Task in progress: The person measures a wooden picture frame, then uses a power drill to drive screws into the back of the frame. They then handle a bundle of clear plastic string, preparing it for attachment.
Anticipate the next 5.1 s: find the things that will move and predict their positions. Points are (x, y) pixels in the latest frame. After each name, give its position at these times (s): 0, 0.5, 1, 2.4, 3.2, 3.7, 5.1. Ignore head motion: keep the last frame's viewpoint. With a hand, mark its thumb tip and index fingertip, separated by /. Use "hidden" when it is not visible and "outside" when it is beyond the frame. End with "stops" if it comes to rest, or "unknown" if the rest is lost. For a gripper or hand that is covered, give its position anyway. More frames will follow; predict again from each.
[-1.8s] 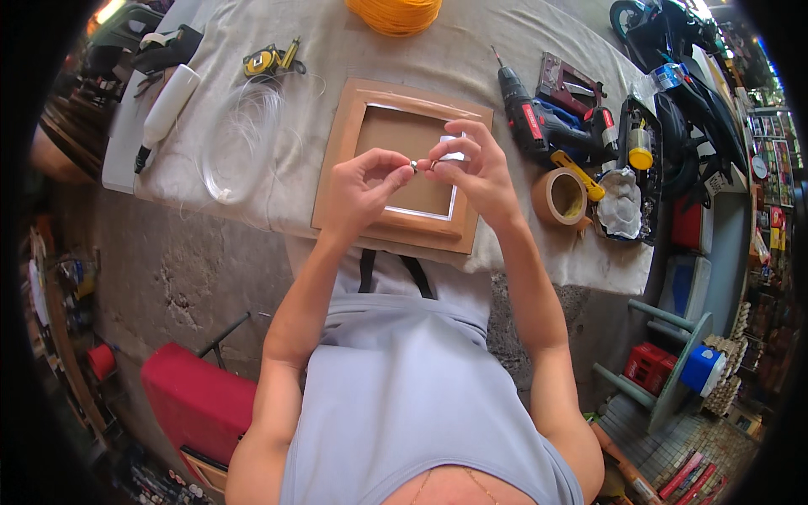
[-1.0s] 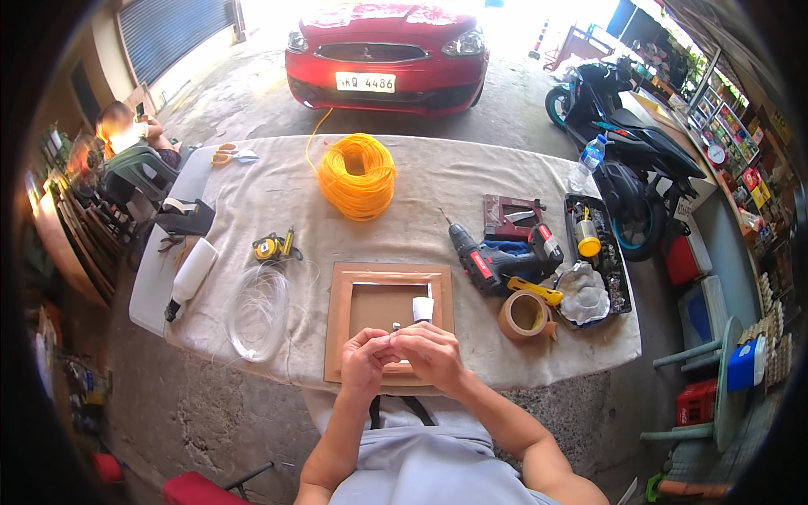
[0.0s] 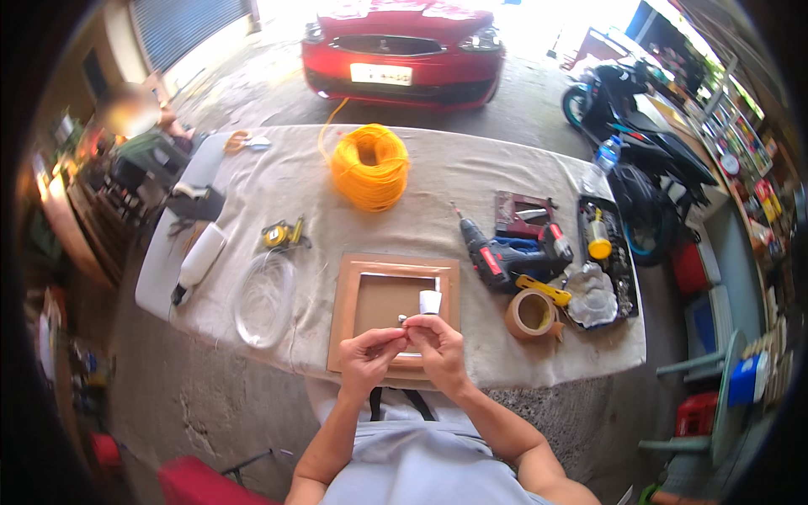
black and red cordless drill: (497, 261) (497, 261) (497, 261) (567, 276) (568, 363) (548, 385) (501, 404)
small metal hanger with screw: (405, 331) (410, 333) (409, 331) hidden hidden (419, 379) (420, 374)
left hand: (402, 341)/(402, 331) (409, 340)/(407, 330) (407, 339)/(406, 327) (411, 377)/(420, 357) (431, 400)/(440, 393) (413, 380)/(408, 352) (418, 377)/(411, 353)
right hand: (410, 332)/(407, 323) (417, 333)/(415, 325) (417, 343)/(414, 332) (564, 300)/(567, 272) (568, 393)/(572, 356) (547, 420)/(550, 389) (516, 426)/(506, 388)

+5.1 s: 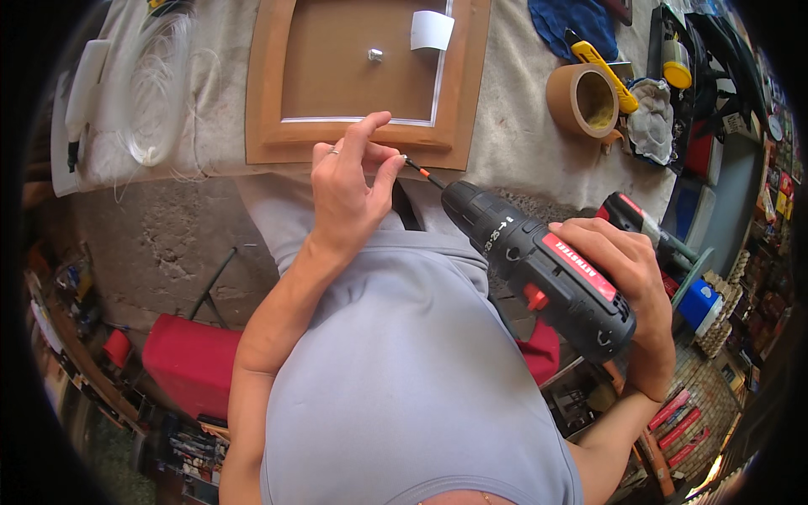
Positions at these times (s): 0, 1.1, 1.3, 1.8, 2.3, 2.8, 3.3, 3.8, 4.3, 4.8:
black and red cordless drill: (555, 268) (529, 242) (536, 225) (533, 234) (529, 236) (528, 238) (525, 243) (526, 244) (518, 248) (522, 260)
left hand: (398, 159)/(390, 118) (394, 169)/(440, 144) (397, 165)/(439, 134) (395, 170)/(397, 158) (395, 168)/(401, 157) (393, 168)/(408, 157) (397, 160)/(401, 154) (395, 160)/(400, 154) (392, 162)/(396, 156) (393, 158)/(390, 152)
right hand: (559, 300)/(559, 227) (536, 302)/(532, 216) (543, 289)/(532, 205) (542, 295)/(531, 211) (539, 295)/(531, 209) (537, 298)/(532, 215) (534, 301)/(531, 222) (535, 304)/(533, 224) (530, 305)/(528, 224) (534, 307)/(538, 224)

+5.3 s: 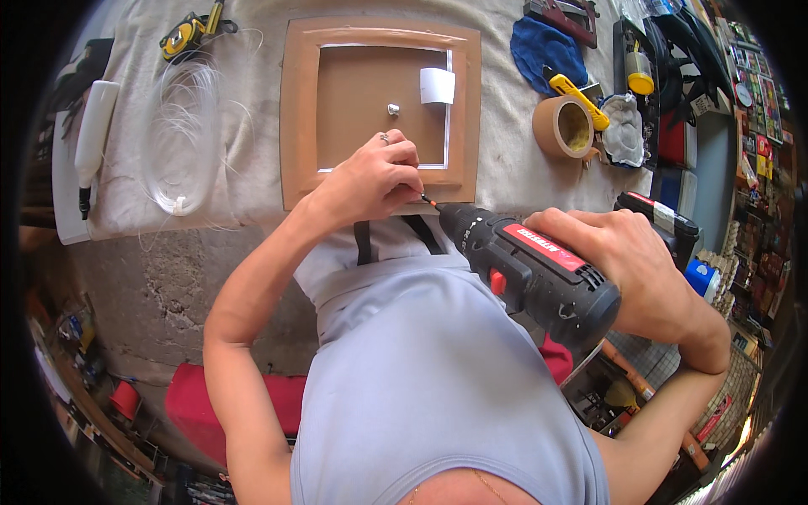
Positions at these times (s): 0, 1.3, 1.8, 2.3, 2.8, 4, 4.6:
black and red cordless drill: (543, 268) (526, 283) (526, 278) (560, 309) (588, 229) (596, 143) (593, 143)
small metal hanger with screw: (393, 110) (393, 110) (393, 110) (393, 110) (389, 107) (391, 113) (419, 125)
left hand: (413, 197)/(414, 192) (409, 200)/(415, 196) (409, 194)/(411, 186) (405, 169)/(405, 159) (378, 111)/(383, 101) (378, 99)/(377, 94) (395, 139)/(403, 120)
right hand: (554, 306)/(544, 238) (560, 284)/(532, 242) (544, 259)/(520, 232) (588, 289)/(554, 253) (559, 253)/(569, 225) (552, 144)/(563, 136) (421, 146)/(423, 129)

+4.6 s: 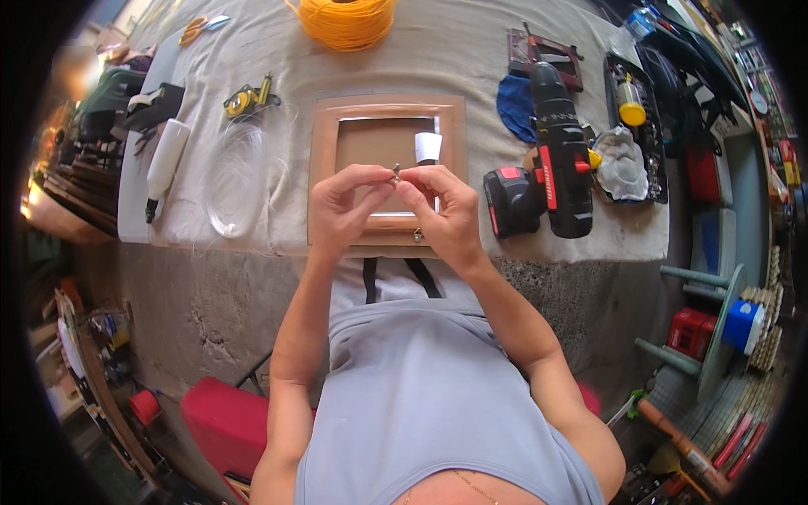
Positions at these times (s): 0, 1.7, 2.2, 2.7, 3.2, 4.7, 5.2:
black and red cordless drill: (553, 170) (553, 170) (553, 170) (553, 170) (549, 164) (536, 107) (527, 107)
small metal hanger with screw: (395, 174) (377, 217) (384, 211) (408, 191) (406, 107) (421, 103) (422, 105)
left hand: (386, 189)/(389, 173) (372, 217)/(362, 216) (380, 219)/(377, 205) (396, 197)/(399, 189) (401, 109)/(400, 103) (421, 106)/(412, 106) (420, 105)/(413, 105)
right hand: (403, 192)/(406, 179) (385, 221)/(389, 201) (393, 222)/(401, 202) (413, 204)/(421, 188) (525, 240)/(568, 233) (533, 155)/(532, 132) (527, 153)/(527, 132)

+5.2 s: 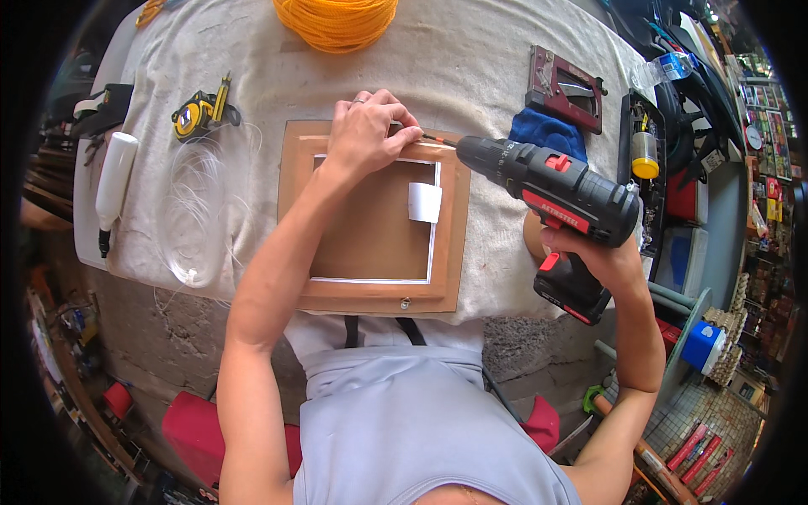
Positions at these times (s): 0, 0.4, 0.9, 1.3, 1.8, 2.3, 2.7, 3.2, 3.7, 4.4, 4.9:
black and red cordless drill: (566, 202) (568, 192) (568, 159) (551, 107) (539, 71) (535, 69) (534, 70) (535, 77) (535, 79) (533, 87) (532, 89)
left hand: (417, 133)/(407, 128) (419, 132)/(408, 129) (416, 132)/(408, 130) (409, 137)/(404, 136) (411, 150)/(414, 140) (411, 149)/(411, 130) (415, 150)/(410, 139) (420, 139)/(415, 120) stops
right hand: (545, 241)/(549, 211) (552, 232)/(555, 193) (568, 203)/(562, 152) (567, 160)/(555, 125) (573, 127)/(559, 102) (569, 120)/(535, 79) (579, 125)/(530, 71) (570, 134)/(549, 98) (567, 132)/(540, 82) (562, 135)/(541, 107) (564, 138)/(546, 104)

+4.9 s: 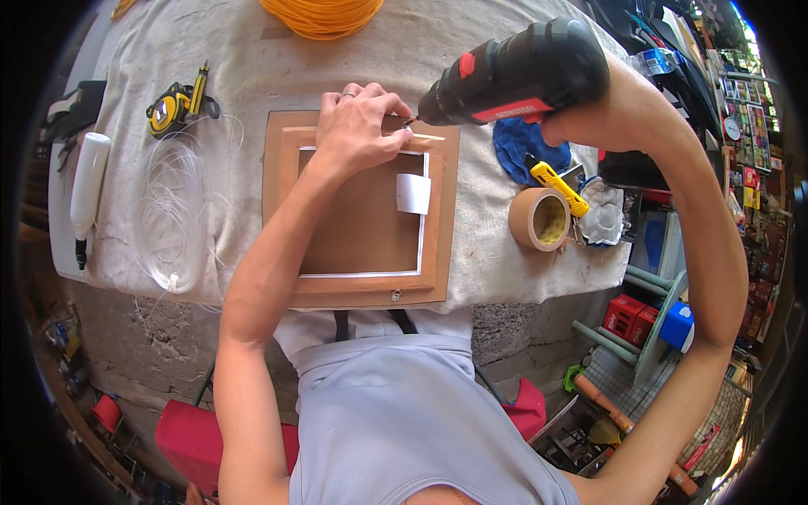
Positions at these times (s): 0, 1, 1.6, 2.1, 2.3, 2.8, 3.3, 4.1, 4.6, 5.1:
black and red cordless drill: (530, 85) outside (552, 37) (546, 78) stops
bundle of clear plastic string: (170, 216) (170, 216) (170, 216) (180, 205) (174, 191) (67, 309) hidden hidden hidden hidden
left hand: (405, 134)/(400, 116) (378, 128)/(372, 117) (312, 155)/(298, 136) (205, 270)/(190, 257) (161, 253)/(161, 254) unknown
right hand: (559, 134)/(541, 99) (611, 72)/(578, 4) (539, 31)/(543, 30) (579, 91)/(561, 86) (607, 133)/(591, 104) (271, 316)/(253, 280) (224, 274)/(227, 205) (483, 150)/(500, 142) unknown

